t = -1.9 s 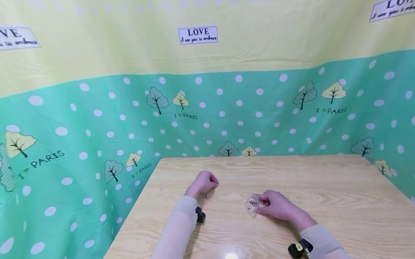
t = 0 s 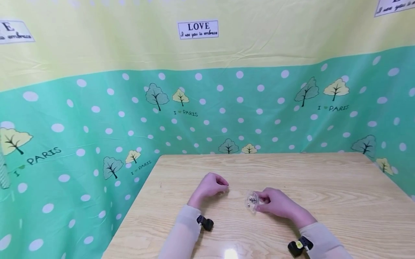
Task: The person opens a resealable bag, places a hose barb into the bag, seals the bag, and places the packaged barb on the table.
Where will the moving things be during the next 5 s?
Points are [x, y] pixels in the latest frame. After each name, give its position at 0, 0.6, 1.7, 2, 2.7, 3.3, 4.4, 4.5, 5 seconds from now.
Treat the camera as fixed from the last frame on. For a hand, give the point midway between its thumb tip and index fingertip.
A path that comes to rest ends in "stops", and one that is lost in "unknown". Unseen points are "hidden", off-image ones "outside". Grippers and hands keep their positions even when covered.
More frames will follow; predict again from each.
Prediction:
small metal hose barb: [228, 189] [239, 193] [250, 198] hidden hidden hidden hidden hidden hidden
left hand: [226, 190] [237, 194] [248, 202] [244, 196] [245, 196] [248, 199] stops

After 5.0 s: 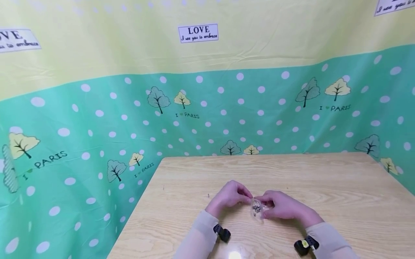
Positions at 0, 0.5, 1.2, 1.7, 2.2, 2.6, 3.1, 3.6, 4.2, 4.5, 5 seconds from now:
clear resealable bag with small metal parts: [257, 209] [257, 206] [258, 195] [256, 189] [259, 189] [259, 185] [264, 186] [263, 187] [261, 187] [261, 187] [258, 192]
left hand: [250, 202] [247, 197] [247, 186] [245, 179] [245, 174] [245, 173] [249, 173] [251, 175] [248, 176] [249, 177] [252, 181]
right hand: [256, 209] [257, 199] [262, 202] [264, 194] [271, 180] [273, 178] [275, 177] [275, 176] [273, 177] [273, 178] [268, 183]

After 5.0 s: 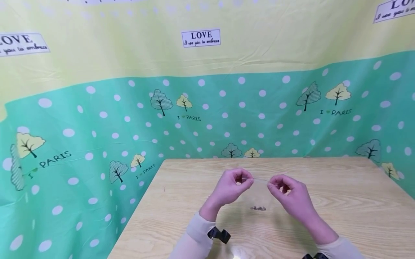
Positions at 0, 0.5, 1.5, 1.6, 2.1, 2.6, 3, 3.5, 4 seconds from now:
clear resealable bag with small metal parts: [259, 194] [259, 198] [261, 203] [261, 203] [259, 199] [258, 196] stops
left hand: [253, 183] [256, 187] [256, 192] [254, 191] [246, 188] [245, 182] [241, 178] [238, 174] [236, 170]
right hand: [268, 186] [265, 189] [264, 193] [264, 192] [269, 189] [267, 185] [268, 196] stops

